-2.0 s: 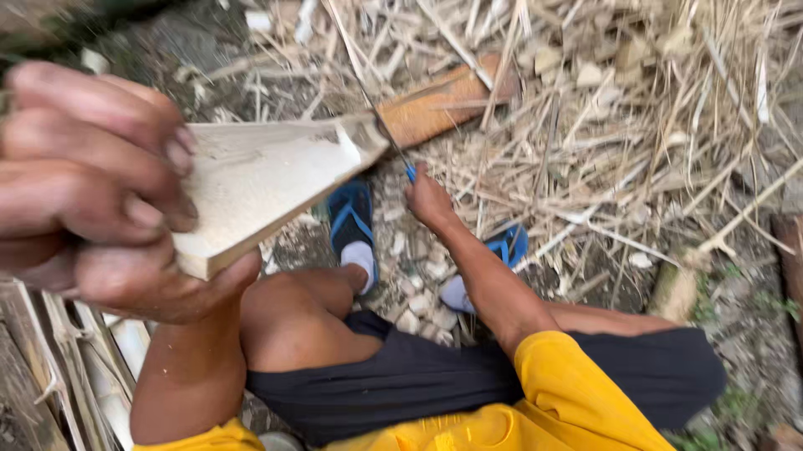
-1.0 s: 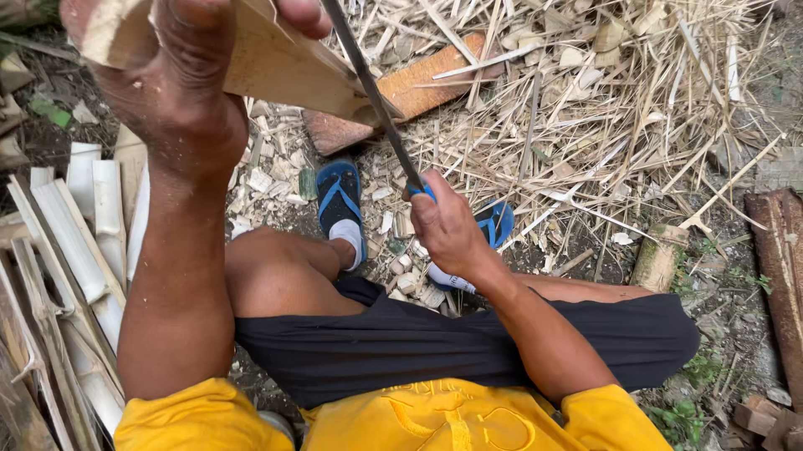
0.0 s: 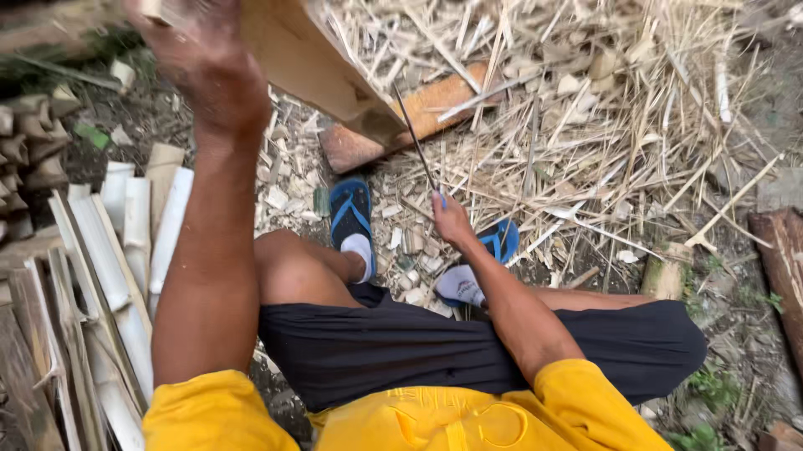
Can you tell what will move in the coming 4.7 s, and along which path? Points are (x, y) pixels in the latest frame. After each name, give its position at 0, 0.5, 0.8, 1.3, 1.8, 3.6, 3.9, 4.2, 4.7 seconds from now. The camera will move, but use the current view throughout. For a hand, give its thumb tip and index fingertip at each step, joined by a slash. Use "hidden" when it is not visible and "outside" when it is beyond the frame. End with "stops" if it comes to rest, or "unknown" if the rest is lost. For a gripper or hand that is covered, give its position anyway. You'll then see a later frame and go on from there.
machete with blue handle: (418, 148) (354, 81) (416, 131) (367, 111) (366, 80) (396, 117) (410, 123) (419, 138) (418, 143)
wide split bamboo piece with green skin: (291, 45) (288, 48) (256, 55) (307, 35) hidden hidden hidden (270, 29) (232, 55)
right hand: (434, 190)/(436, 196) (390, 159)/(390, 153) (426, 167)/(428, 182) (394, 171)/(388, 184) (394, 152)/(397, 171) (411, 167)/(417, 183) (421, 171)/(422, 190) (425, 201)/(432, 192) (421, 207)/(430, 198)

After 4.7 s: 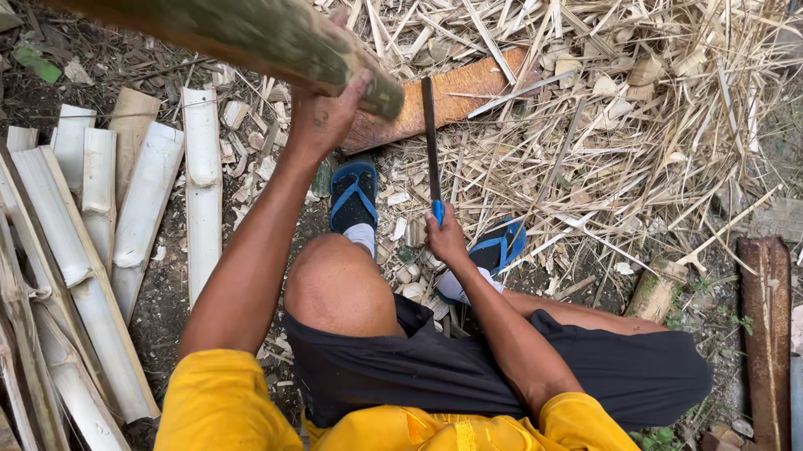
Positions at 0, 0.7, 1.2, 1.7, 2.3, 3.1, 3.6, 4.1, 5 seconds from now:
machete with blue handle: (432, 148) (468, 48) (423, 44) (389, 65) (402, 61) (388, 80) (431, 129) (511, 115) (353, 69)
wide split bamboo piece with green skin: (263, 38) (209, 92) (208, 98) (212, 104) (214, 89) (210, 71) (272, 47) (344, 19) (286, 52)
left hand: (368, 78)/(339, 28) (347, 87)/(313, 50) (343, 89)/(314, 57) (353, 87)/(327, 59) (352, 88)/(323, 54) (340, 94)/(303, 49) outside outside (201, 13)/outside
right hand: (428, 214)/(437, 205) (442, 110)/(453, 95) (422, 106)/(426, 96) (410, 133)/(418, 115) (410, 132)/(421, 120) (406, 154)/(414, 147) (447, 189)/(457, 189) (497, 184)/(503, 183) (371, 151)/(379, 147)

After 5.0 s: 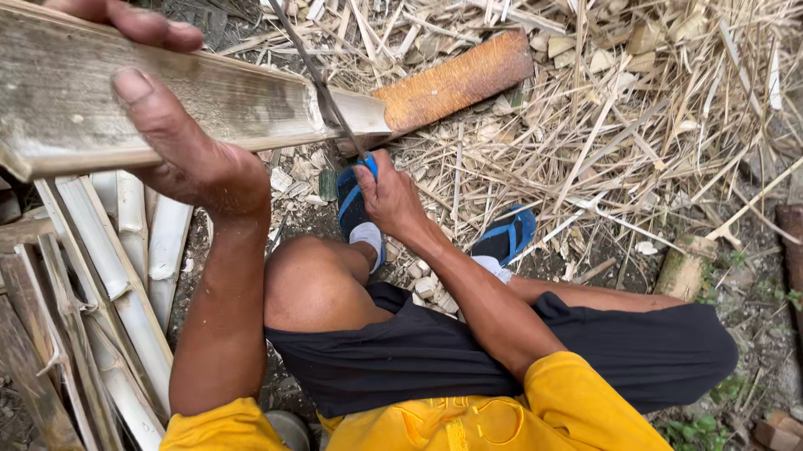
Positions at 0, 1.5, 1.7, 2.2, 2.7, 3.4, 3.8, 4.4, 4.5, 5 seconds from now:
machete with blue handle: (326, 94) (387, 100) (419, 123) (416, 131) (339, 142) (398, 137) (374, 97) (370, 98) (359, 108) (416, 138)
wide split bamboo piece with green skin: (220, 103) (229, 101) (228, 104) (202, 104) (216, 112) (201, 87) (304, 68) (256, 60) (258, 62) (197, 69)
left hand: (130, 83)/(88, 9) (139, 103)/(234, 49) (134, 108)/(218, 56) (98, 112)/(129, 47) (176, 128)/(43, 103) (166, 122)/(33, 35) (268, 35)/outside (153, 30)/outside (141, 29)/outside (300, 84)/(286, 62)
right hand: (352, 170)/(363, 164) (423, 177)/(426, 185) (438, 169)/(443, 193) (430, 170)/(431, 188) (381, 194)/(387, 197) (419, 192)/(422, 205) (405, 173)/(403, 189) (393, 170)/(396, 184) (386, 173)/(388, 182) (428, 206)/(435, 197)

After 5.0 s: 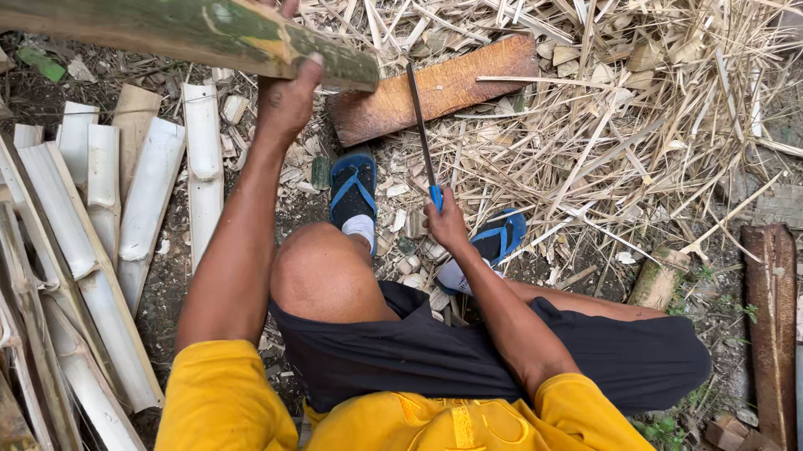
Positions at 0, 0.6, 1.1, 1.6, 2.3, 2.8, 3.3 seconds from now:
machete with blue handle: (422, 132) (507, 9) (414, 42) (371, 72) (399, 51) (386, 88) (371, 125)
wide split bamboo piece with green skin: (213, 35) (208, 69) (204, 71) (199, 70) (205, 62) (189, 71) (172, 159)
left hand: (321, 63)/(306, 39) (324, 88)/(292, 46) (334, 91)/(307, 49) (338, 91)/(309, 49) (335, 90)/(306, 50) (335, 98)/(302, 59) (285, 168)/(274, 157)
right hand: (429, 201)/(435, 192) (455, 65)/(464, 45) (419, 95)/(420, 82) (404, 130)/(409, 124) (405, 108)/(410, 101) (408, 161)/(421, 153) (397, 188)/(409, 183)

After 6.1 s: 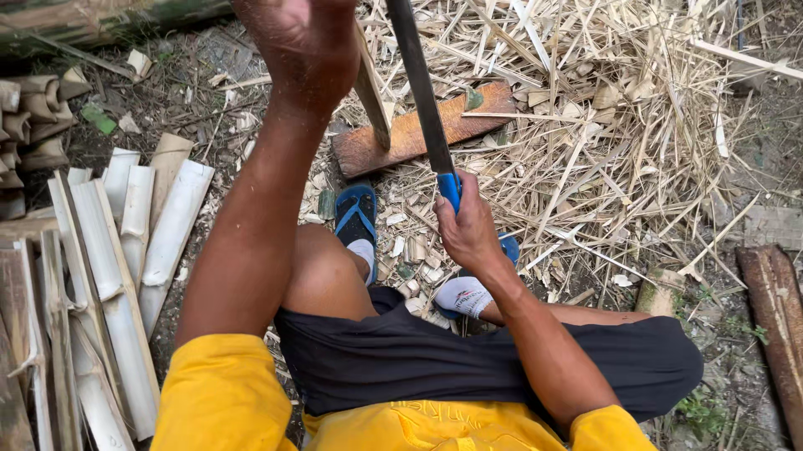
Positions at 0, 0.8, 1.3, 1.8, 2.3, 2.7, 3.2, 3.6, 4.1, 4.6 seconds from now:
machete with blue handle: (423, 98) (407, 119) (397, 130) (397, 129) (396, 138) (391, 132) (404, 84) (371, 90) (368, 92) (367, 85)
narrow pale split bamboo slat: (368, 85) (375, 81) (368, 80) (371, 81) (357, 67) (322, 48) (334, 99) (347, 100) (333, 100) (323, 79)
left hand: outside (324, 13)/(314, 19) outside/(308, 2) outside outside outside (298, 65)/(270, 40) (322, 84)/(304, 64) (302, 70)/(269, 51) (310, 85)/(250, 22)
right hand: (440, 195)/(450, 174) (425, 180)/(435, 154) (413, 177)/(420, 174) (406, 164)/(415, 159) (409, 172)/(418, 165) (414, 187)/(424, 178) (413, 175)/(426, 138) (402, 177)/(414, 148) (390, 160)/(402, 145) (395, 155)/(407, 145)

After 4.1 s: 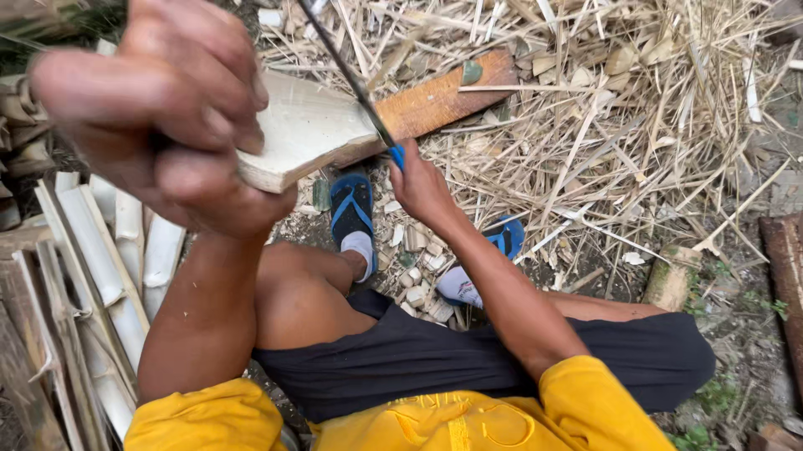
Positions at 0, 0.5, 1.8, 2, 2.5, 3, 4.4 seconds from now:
machete with blue handle: (355, 88) (353, 78) (470, 168) (394, 108) (376, 117) (385, 102) (409, 143)
narrow pale split bamboo slat: (307, 125) (296, 89) (282, 68) (301, 73) (296, 85) (297, 81) (302, 79)
left hand: (249, 134)/(200, 118) (271, 128)/(177, 73) (148, 10)/outside (169, 18)/outside (211, 41)/outside (189, 17)/outside (200, 48)/outside
right hand: (385, 163)/(396, 145) (390, 155)/(402, 143) (458, 209)/(469, 202) (426, 193)/(433, 194) (420, 208)/(414, 211) (416, 185)/(417, 197) (426, 195)/(423, 213)

